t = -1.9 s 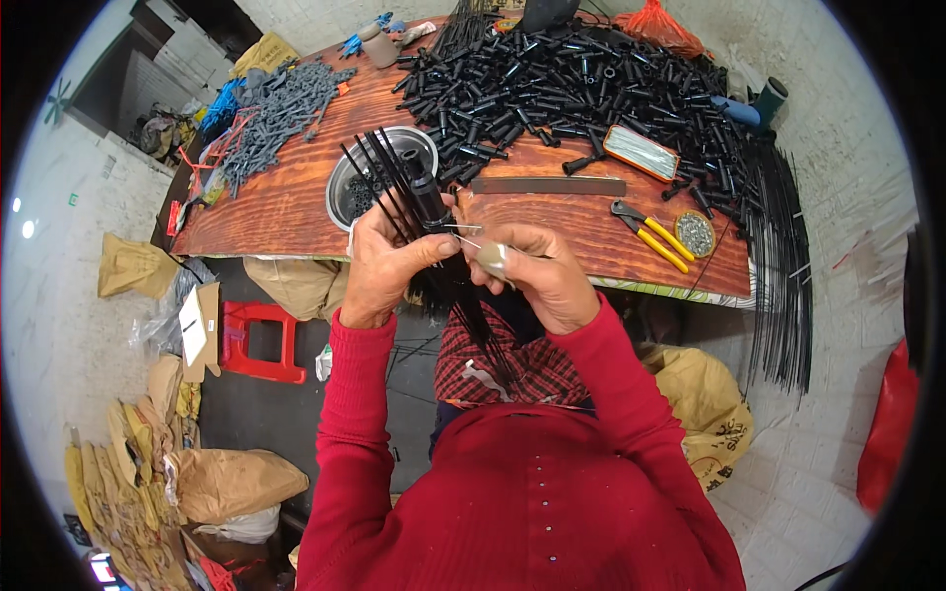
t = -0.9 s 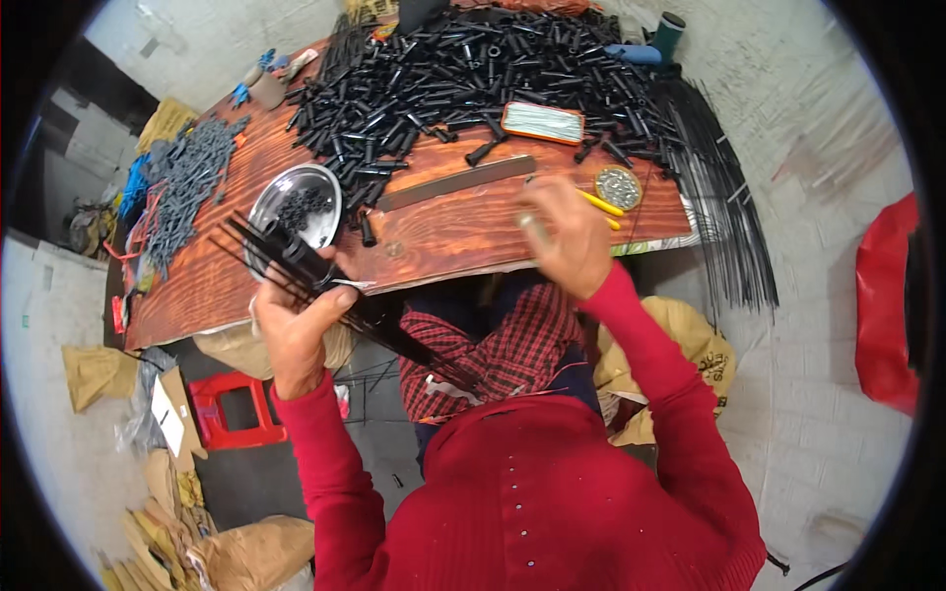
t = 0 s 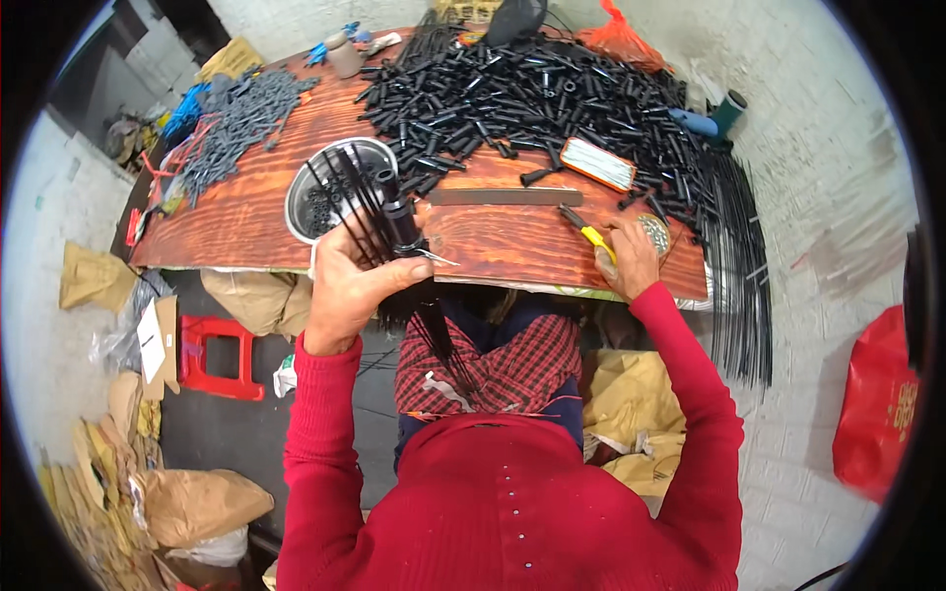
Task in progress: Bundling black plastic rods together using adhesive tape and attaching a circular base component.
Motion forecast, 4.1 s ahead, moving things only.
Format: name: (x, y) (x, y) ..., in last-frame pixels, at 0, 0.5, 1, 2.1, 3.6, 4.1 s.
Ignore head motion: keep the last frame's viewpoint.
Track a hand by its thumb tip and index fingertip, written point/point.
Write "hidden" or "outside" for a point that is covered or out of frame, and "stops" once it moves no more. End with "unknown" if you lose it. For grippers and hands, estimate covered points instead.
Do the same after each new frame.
bundle of black rods with wired plastic hub: (404, 263) (399, 262) (393, 263) (386, 257) (369, 255) (367, 262)
yellow-handled pliers: (590, 235) (531, 220) (480, 269) (468, 265) (419, 267) (458, 256)
left hand: (425, 266)/(409, 214) (424, 265)/(407, 213) (420, 258)/(401, 223) (413, 251)/(398, 222) (384, 239)/(377, 210) (381, 245)/(373, 212)
right hand: (601, 250)/(609, 241) (591, 238)/(532, 233) (540, 278)/(512, 285) (516, 287)/(512, 304) (412, 297)/(423, 282) (467, 292)/(451, 279)

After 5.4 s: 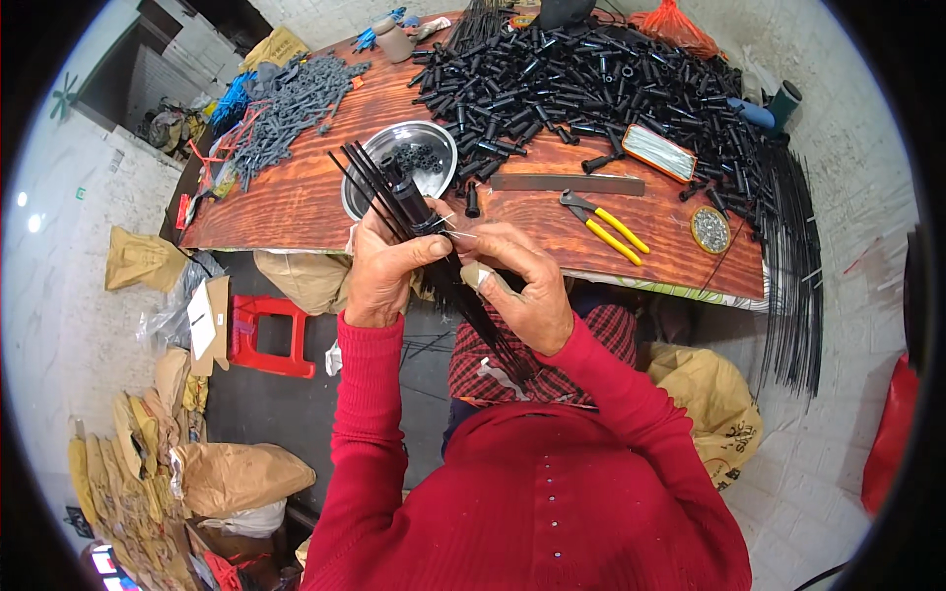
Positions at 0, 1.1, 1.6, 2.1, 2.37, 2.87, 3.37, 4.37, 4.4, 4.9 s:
bundle of black rods with wired plastic hub: (430, 254) (442, 249) (442, 252) (452, 249) (462, 245) (458, 244) (464, 236) (469, 241) (469, 240) (452, 244)
yellow-handled pliers: (602, 223) (602, 223) (602, 223) (602, 223) (602, 223) (594, 218) (585, 220) (565, 212) (569, 211) (552, 212)
left hand: (447, 244)/(428, 200) (469, 234)/(440, 194) (470, 241)/(440, 193) (483, 231)/(456, 190) (488, 226)/(458, 190) (482, 230)/(459, 191) (497, 226)/(488, 191) (501, 229)/(491, 193) (502, 229)/(493, 193) (486, 230)/(483, 196)
right hand: (478, 277)/(462, 239) (494, 246)/(482, 225) (492, 245)/(481, 242) (512, 244)/(503, 221) (529, 234)/(518, 207) (602, 242)/(615, 227) (601, 250)/(595, 253) (604, 236)/(608, 208) (604, 234)/(612, 208) (577, 236)/(592, 210)

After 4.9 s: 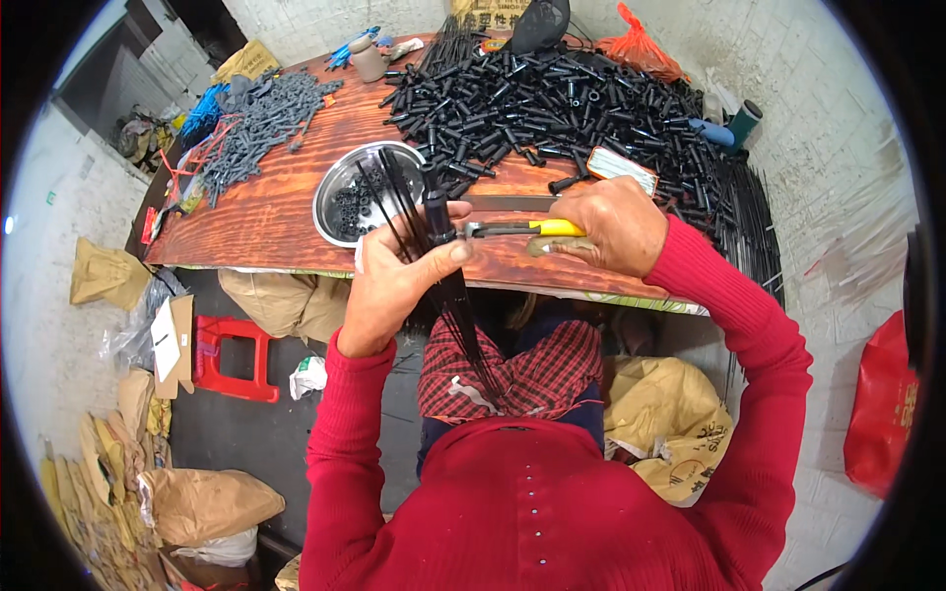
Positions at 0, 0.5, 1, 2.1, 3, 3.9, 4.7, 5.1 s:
bundle of black rods with wired plastic hub: (433, 260) (441, 270) (442, 264) (435, 274) (421, 267) (430, 267) (420, 270) (414, 271)
yellow-handled pliers: (532, 229) (545, 271) (550, 268) (532, 288) (524, 260) (534, 243) (519, 251) (503, 251)
left hand: (468, 247)/(462, 214) (473, 269)/(470, 231) (477, 263)/(474, 220) (466, 286)/(465, 228) (454, 258)/(448, 212) (463, 264)/(455, 227) (452, 265)/(448, 228) (440, 266)/(438, 218)
right hand: (550, 252)/(564, 227) (555, 283)/(558, 307) (585, 287)/(592, 288) (566, 263)/(552, 331) (554, 284)/(519, 260) (574, 254)/(535, 247) (547, 263)/(516, 255) (532, 267)/(497, 256)

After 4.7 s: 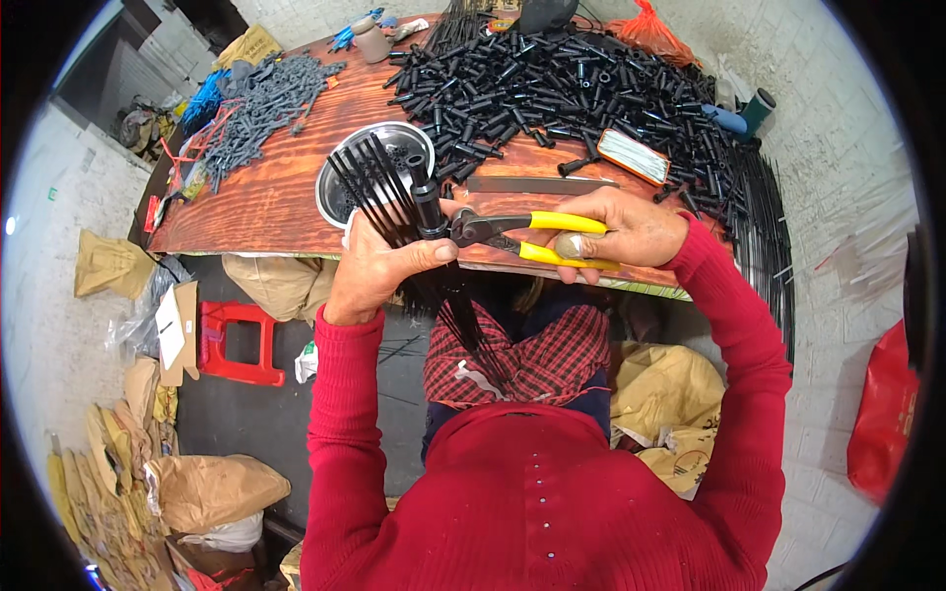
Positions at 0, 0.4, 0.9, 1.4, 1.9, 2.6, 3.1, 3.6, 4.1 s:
bundle of black rods with wired plastic hub: (426, 254) (419, 255) (417, 252) (425, 250) (429, 263) (437, 256) (437, 261) (453, 255) (450, 254)
yellow-handled pliers: (529, 236) (514, 236) (513, 238) (523, 245) (538, 282) (545, 269) (551, 275) (555, 270) (558, 266)
left hand: (459, 250)/(454, 211) (447, 250)/(444, 201) (446, 250)/(437, 193) (454, 246)/(443, 197) (462, 269)/(460, 214) (471, 264)/(473, 217) (472, 275)/(474, 221) (488, 268)/(492, 221) (483, 271)/(486, 219)
right hand: (557, 248)/(526, 239) (542, 253)/(506, 240) (517, 256)/(507, 260) (547, 263)/(527, 234) (552, 307)/(555, 316) (578, 269)/(579, 320) (588, 249)/(583, 313) (580, 322)/(552, 306) (572, 293)/(555, 302)

